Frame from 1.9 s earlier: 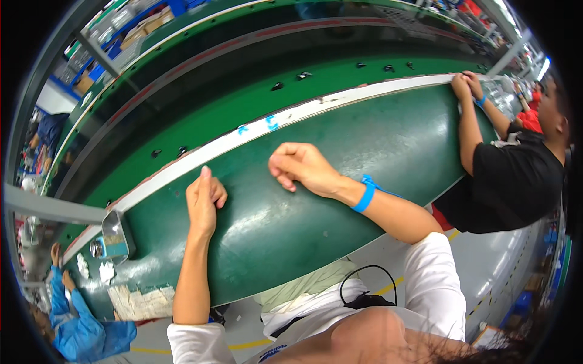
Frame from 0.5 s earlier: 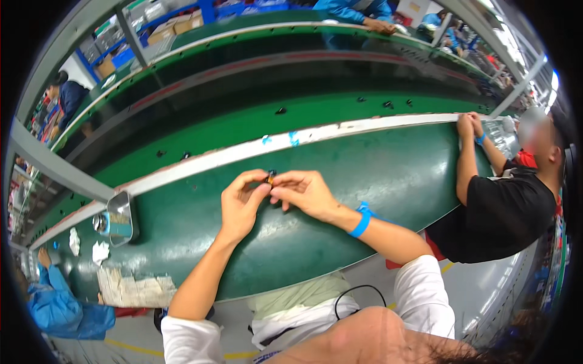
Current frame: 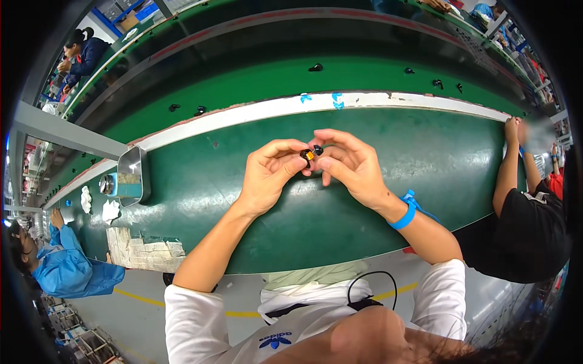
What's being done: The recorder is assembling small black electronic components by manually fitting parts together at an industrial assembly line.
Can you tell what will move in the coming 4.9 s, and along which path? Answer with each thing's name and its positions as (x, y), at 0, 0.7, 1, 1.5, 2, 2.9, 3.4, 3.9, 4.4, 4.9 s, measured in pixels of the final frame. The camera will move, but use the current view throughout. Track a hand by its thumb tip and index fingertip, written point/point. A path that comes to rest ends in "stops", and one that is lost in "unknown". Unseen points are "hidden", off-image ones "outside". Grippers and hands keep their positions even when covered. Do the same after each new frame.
small black earbud: (311, 154) (317, 163) (315, 157) (312, 158) (314, 158) (314, 163) (315, 166) (316, 168) (316, 167) (317, 160)
left hand: (302, 162)/(306, 148) (308, 173)/(313, 159) (309, 169)/(313, 153) (303, 165)/(307, 151) (309, 167)/(310, 153) (308, 170)/(312, 158) (309, 172)/(313, 160) (310, 174)/(314, 163) (309, 170)/(313, 161) (297, 153)/(313, 153)
right hand: (323, 161)/(316, 133) (324, 167)/(320, 152) (324, 164)/(321, 148) (327, 153)/(317, 149) (324, 166)/(322, 153) (326, 168)/(322, 159) (327, 167)/(322, 160) (326, 172)/(322, 166) (322, 170)/(321, 162) (325, 164)/(317, 151)

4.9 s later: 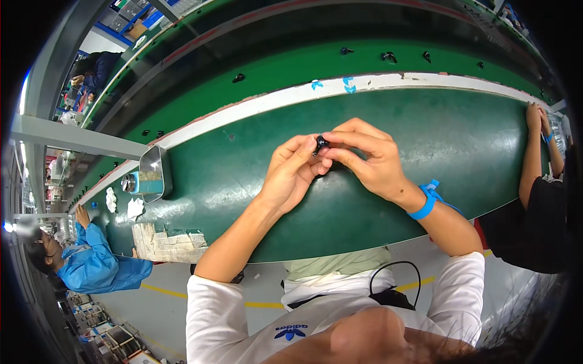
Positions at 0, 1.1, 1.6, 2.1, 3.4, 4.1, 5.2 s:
small black earbud: (321, 144) (320, 133) (313, 133) (312, 137) (316, 155) (317, 152) (298, 128)
left hand: (307, 140)/(323, 139) (307, 150)/(329, 137) (308, 149)/(328, 138) (309, 154)/(325, 142) (327, 198)/(320, 161) (325, 190)/(323, 160) (296, 137)/(289, 121)
right hand: (336, 149)/(326, 136) (340, 150)/(328, 145) (338, 156)/(325, 145) (337, 161)/(326, 149) (339, 171)/(331, 161) (341, 168)/(334, 160) (351, 147)/(347, 158)

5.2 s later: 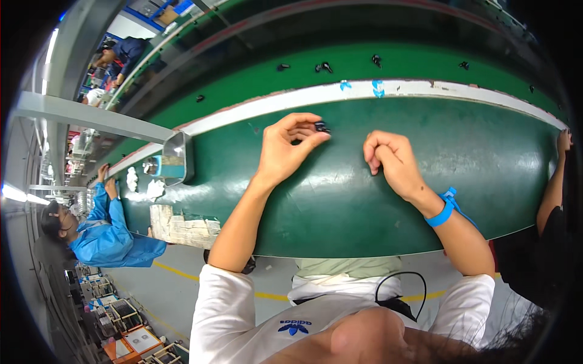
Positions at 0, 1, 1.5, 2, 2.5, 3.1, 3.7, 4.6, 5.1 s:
small black earbud: (322, 127) (184, 107) stops
small black earbud: (323, 67) (332, 110) (336, 136) (338, 149) (349, 157) (349, 158) (337, 161) (343, 165) (343, 171)
left hand: (321, 135)/(316, 118) (318, 71)/(312, 68) (321, 135)/(333, 124) (321, 155)/(331, 138) (335, 165)/(343, 153) (338, 169)/(345, 152) (327, 159)/(331, 146) (338, 172)/(334, 156) (340, 179)/(336, 164)
right hand: (376, 150)/(371, 161) (354, 139)/(364, 150) (357, 145)/(351, 123) (359, 157)/(348, 137) (355, 163)/(348, 146) (355, 162)/(352, 149) (355, 151)/(342, 159) (354, 168)/(348, 157) (354, 172)/(348, 165)

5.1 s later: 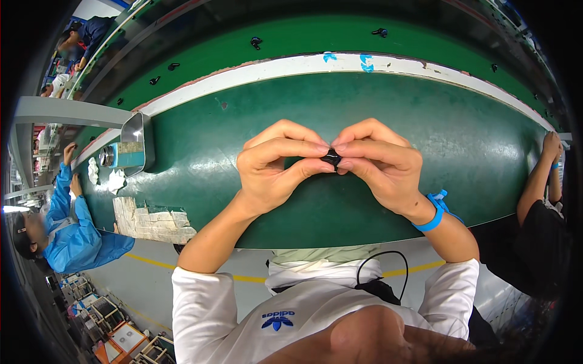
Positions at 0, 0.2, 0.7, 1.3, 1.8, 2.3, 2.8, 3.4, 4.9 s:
small black earbud: (332, 158) (332, 161) (332, 163) (326, 129) (163, 76) stops
left hand: (327, 166)/(323, 150) (328, 169)/(324, 152) (328, 173)/(325, 159) (317, 127)/(319, 115) (269, 71)/(263, 58) (309, 103)/(293, 103) (311, 101)/(295, 102) (303, 46)/(298, 32) (295, 49)/(287, 64)
right hand: (344, 159)/(338, 151) (345, 159)/(339, 153) (343, 166)/(342, 159) (338, 132)/(331, 124) (334, 125)/(329, 118) (359, 87)/(354, 79) (366, 74)/(364, 68) (362, 50)/(360, 46) (362, 50)/(360, 45)

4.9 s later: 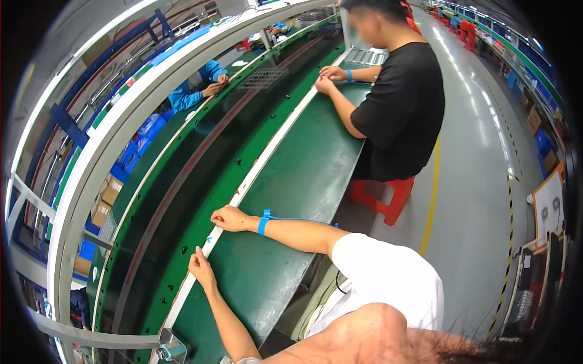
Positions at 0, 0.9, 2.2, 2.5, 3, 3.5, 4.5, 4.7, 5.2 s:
left hand: (197, 248)/(202, 257) (198, 242)/(200, 259) (202, 249)/(203, 266) (216, 251)/(215, 269) (237, 258)/(229, 271) (235, 257)/(224, 273) (219, 259)/(226, 276) (223, 253)/(230, 269) (221, 254)/(223, 272)
right hand: (215, 221)/(214, 219) (214, 216)/(212, 214) (213, 226)/(217, 225) (214, 231)/(230, 226) (220, 252)/(235, 258) (220, 253)/(234, 261) (222, 250)/(244, 259) (225, 246)/(243, 255) (221, 230)/(231, 238)

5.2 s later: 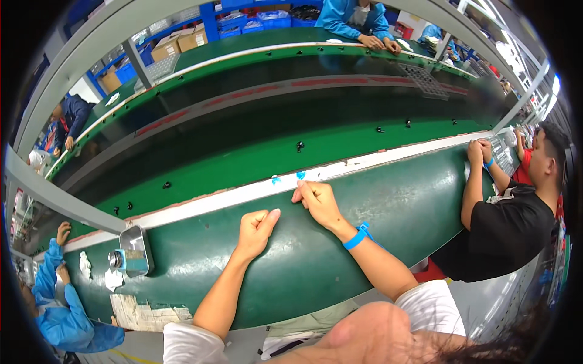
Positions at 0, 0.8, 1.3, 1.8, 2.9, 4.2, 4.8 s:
left hand: (275, 211)/(261, 231) (275, 217)/(265, 233) (281, 221)/(266, 234) (281, 218)/(282, 231) (282, 219)/(272, 233) (279, 217)/(273, 234) (281, 219)/(262, 233)
right hand: (298, 186)/(298, 201) (275, 225)/(268, 212) stops

